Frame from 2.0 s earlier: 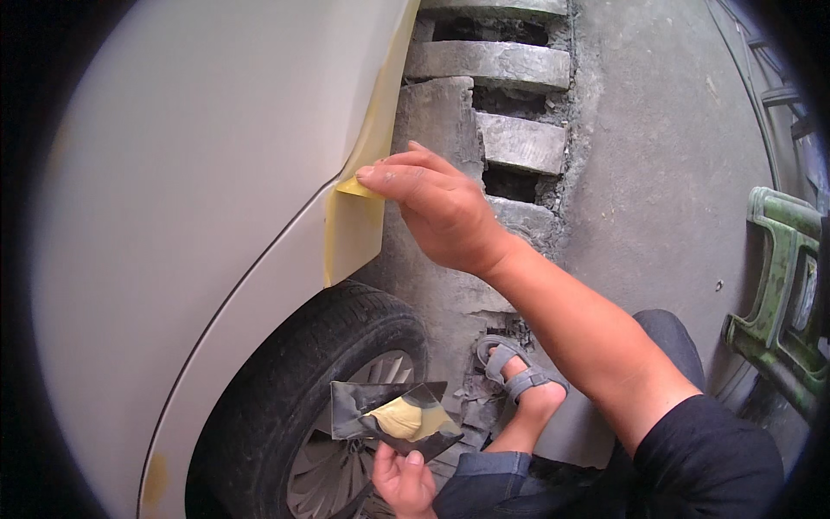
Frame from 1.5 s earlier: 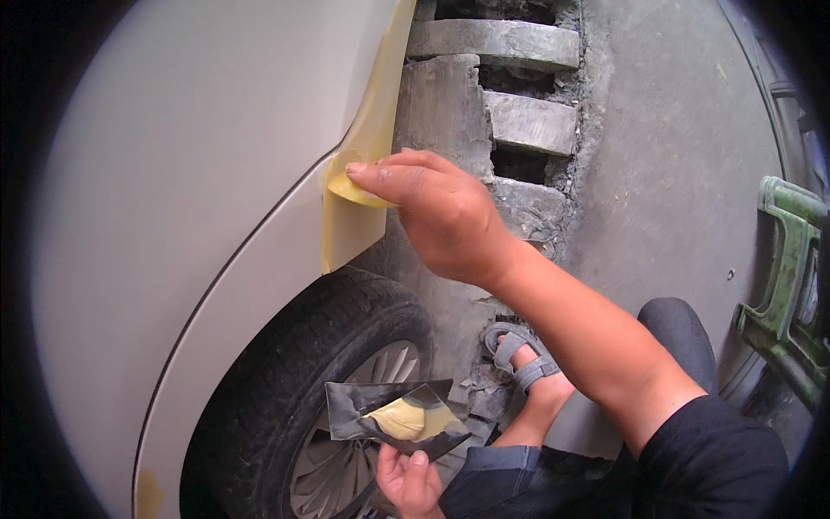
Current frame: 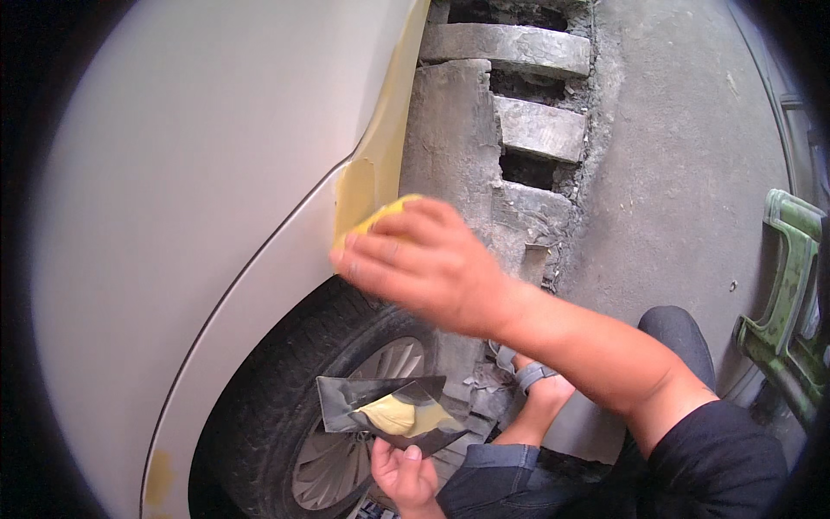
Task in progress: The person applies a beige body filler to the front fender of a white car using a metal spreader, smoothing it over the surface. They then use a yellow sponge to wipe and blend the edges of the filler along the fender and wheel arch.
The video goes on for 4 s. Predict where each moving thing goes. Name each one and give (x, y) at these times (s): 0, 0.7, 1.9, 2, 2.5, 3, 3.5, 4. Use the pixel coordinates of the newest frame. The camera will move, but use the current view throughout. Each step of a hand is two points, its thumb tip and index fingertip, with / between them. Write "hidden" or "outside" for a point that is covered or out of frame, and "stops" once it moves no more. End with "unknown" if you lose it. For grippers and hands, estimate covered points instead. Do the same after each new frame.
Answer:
yellow plastic spreader: (377, 219) (376, 246) (382, 161) (384, 181) (393, 186) (391, 155) (383, 226) (434, 155)
right hand: (383, 281)/(346, 258) (386, 296)/(363, 282) (416, 179)/(382, 166) (414, 195)/(382, 186) (415, 193)/(384, 182) (415, 178)/(387, 169) (416, 245)/(379, 235) (454, 169)/(433, 134)

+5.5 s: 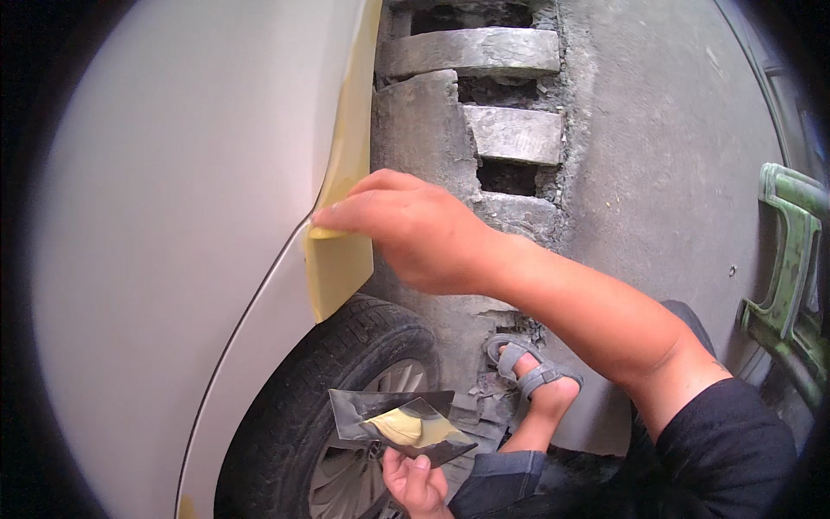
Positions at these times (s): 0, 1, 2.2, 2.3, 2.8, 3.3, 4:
yellow plastic spreader: (333, 231) (383, 166) (400, 124) (380, 126) (404, 213) (361, 245) (387, 161)
right hand: (382, 221)/(331, 212) (405, 176)/(379, 151) (407, 143)/(393, 110) (390, 140)/(374, 106) (413, 222)/(394, 194) (395, 259)/(365, 236) (398, 166)/(389, 133)

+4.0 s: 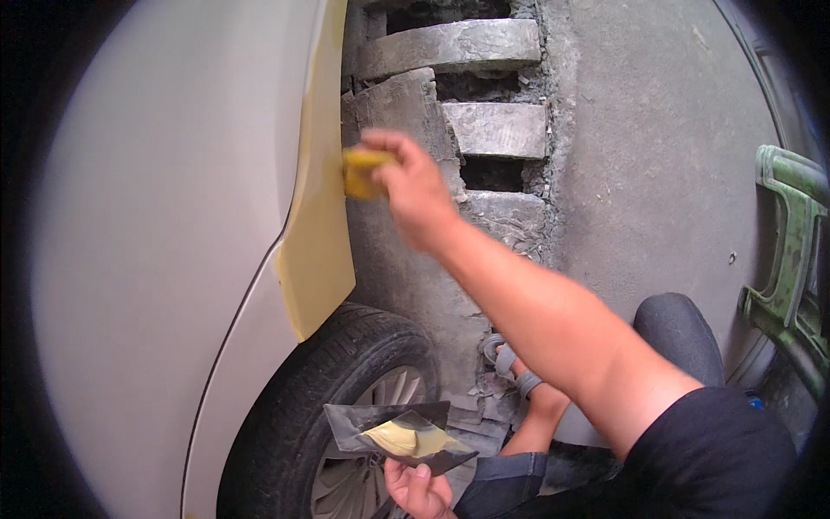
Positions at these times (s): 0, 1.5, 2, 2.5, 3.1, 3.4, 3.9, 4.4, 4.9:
yellow plastic spreader: (364, 171) (349, 142) (391, 274) (343, 197) (429, 315) (455, 397) (516, 307) (414, 26) outside
metal putty plates with beige filler: (398, 435) (394, 439) (392, 438) (397, 439) (387, 430) (402, 425) (376, 443) (384, 357) (403, 356)
left hand: (424, 472)/(392, 438) (420, 477)/(388, 443) (422, 473)/(388, 440) (425, 473)/(392, 441) (421, 468)/(388, 433) (444, 471)/(410, 430) (426, 499)/(396, 473) (391, 408)/(372, 377) (413, 394)/(399, 378)
right hand: (376, 176)/(365, 142) (365, 150)/(350, 117) (402, 278)/(379, 244) (364, 198)/(341, 163) (454, 326)/(419, 296) (497, 444)/(459, 457) (560, 309)/(524, 290) (421, 26)/(408, 5) outside

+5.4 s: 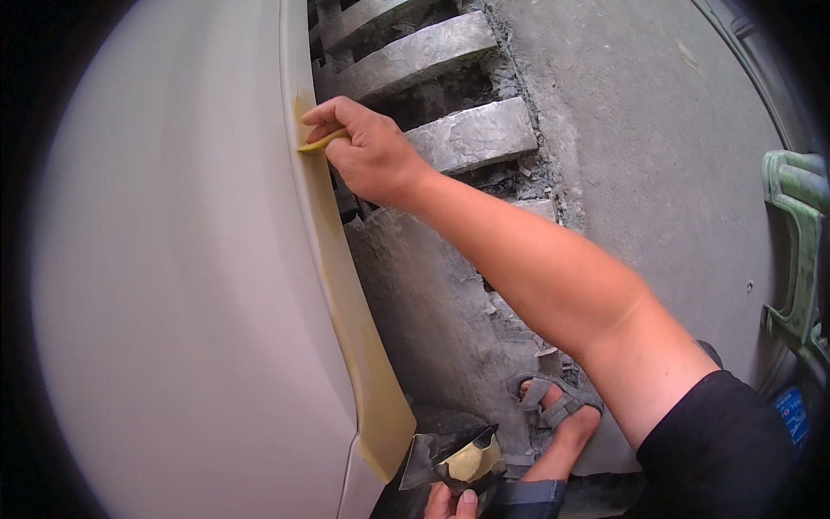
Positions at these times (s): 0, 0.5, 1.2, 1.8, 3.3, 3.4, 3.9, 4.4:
yellow plastic spreader: (323, 141) (338, 232) (396, 359) (558, 468) (362, 209) (354, 196) (342, 249) (364, 332)
metal putty plates with beige filler: (456, 463) (455, 467) (440, 483) (437, 505) outside (393, 518) (393, 515) outside
left hand: (463, 492)/(451, 475) (463, 495)/(446, 477) (464, 517)/(432, 489) outside/(426, 504) outside outside outside/(391, 513) outside
right hand: (334, 141)/(312, 123) (355, 229)/(328, 210) (409, 356)/(381, 332) (574, 471)/(567, 421) (377, 210)/(352, 184) (367, 196)/(341, 173) (371, 245)/(336, 238) (393, 329)/(359, 321)

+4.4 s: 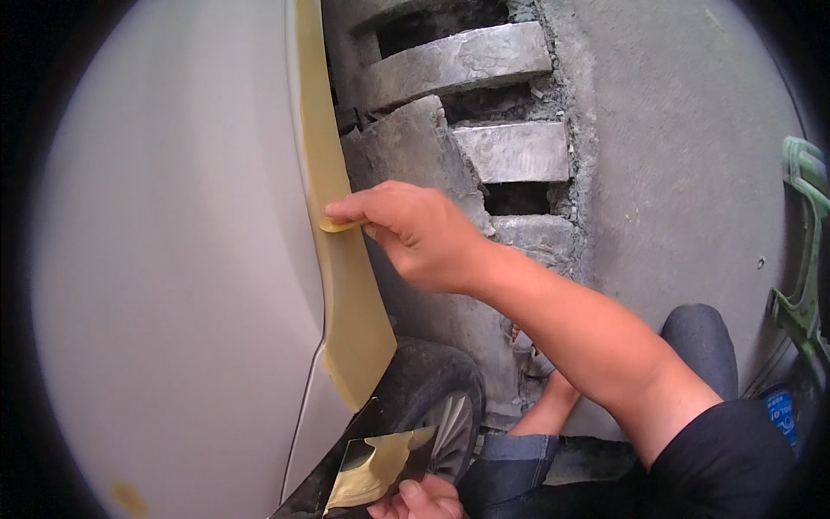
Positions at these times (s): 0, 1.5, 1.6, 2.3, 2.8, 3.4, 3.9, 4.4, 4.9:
yellow plastic spreader: (344, 224) (408, 339) (458, 391) (426, 161) (313, 62) (350, 57) (355, 19) outside (334, 99)
metal putty plates with beige filler: (363, 470) (353, 477) (359, 464) (343, 464) (363, 436) (358, 432) (370, 423) (384, 427) (368, 439)
left hand: (405, 488)/(347, 474) (404, 508)/(346, 481) (409, 504)/(352, 469) (401, 487)/(347, 461) (404, 461)/(363, 442) (400, 458)/(357, 437) (405, 454)/(363, 434) (414, 460)/(372, 440) (413, 465)/(369, 442)
right hand: (377, 224)/(338, 211) (439, 342)/(403, 318) (480, 398)/(445, 369) (458, 177)/(432, 154) (358, 59)/(318, 47) (345, 111)/(317, 99) (373, 22)/(349, 6) outside (351, 102)/(317, 68)

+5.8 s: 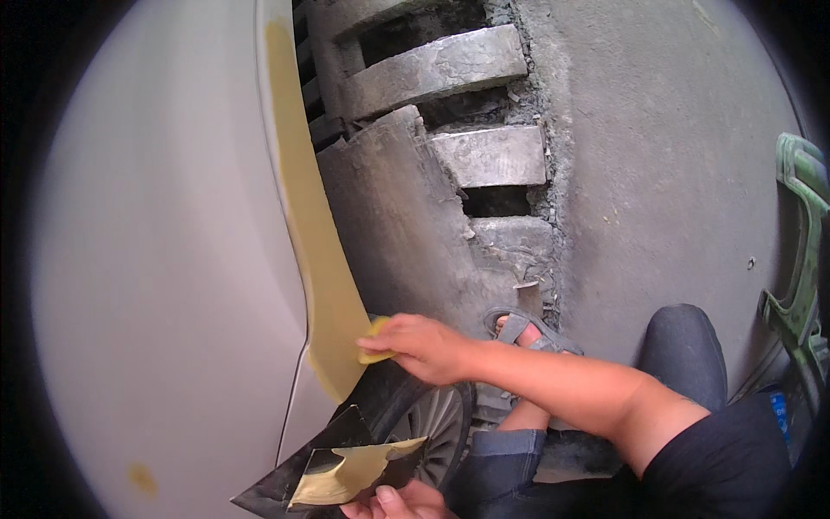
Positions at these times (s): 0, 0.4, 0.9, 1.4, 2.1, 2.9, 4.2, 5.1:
yellow plastic spreader: (375, 343) (445, 397) (471, 282) (339, 153) (361, 250) (394, 385) (299, 3) (303, 13)
metal putty plates with beige filler: (337, 470) (333, 441) (308, 450) (330, 453) (323, 459) (314, 438) (397, 373) (392, 369)
left hand: (385, 494)/(326, 476) (379, 484)/(327, 445) (360, 490)/(305, 458) (378, 480)/(321, 455) (373, 484)/(319, 465) (374, 478)/(323, 449) (403, 410)/(383, 385) (401, 405)/(380, 377)
right hand: (397, 351)/(363, 338) (460, 412)/(427, 357) (471, 276)/(466, 236) (348, 161)/(349, 124) (378, 263)/(365, 231) (435, 423)/(396, 427) (317, 2)/outside (320, 14)/outside

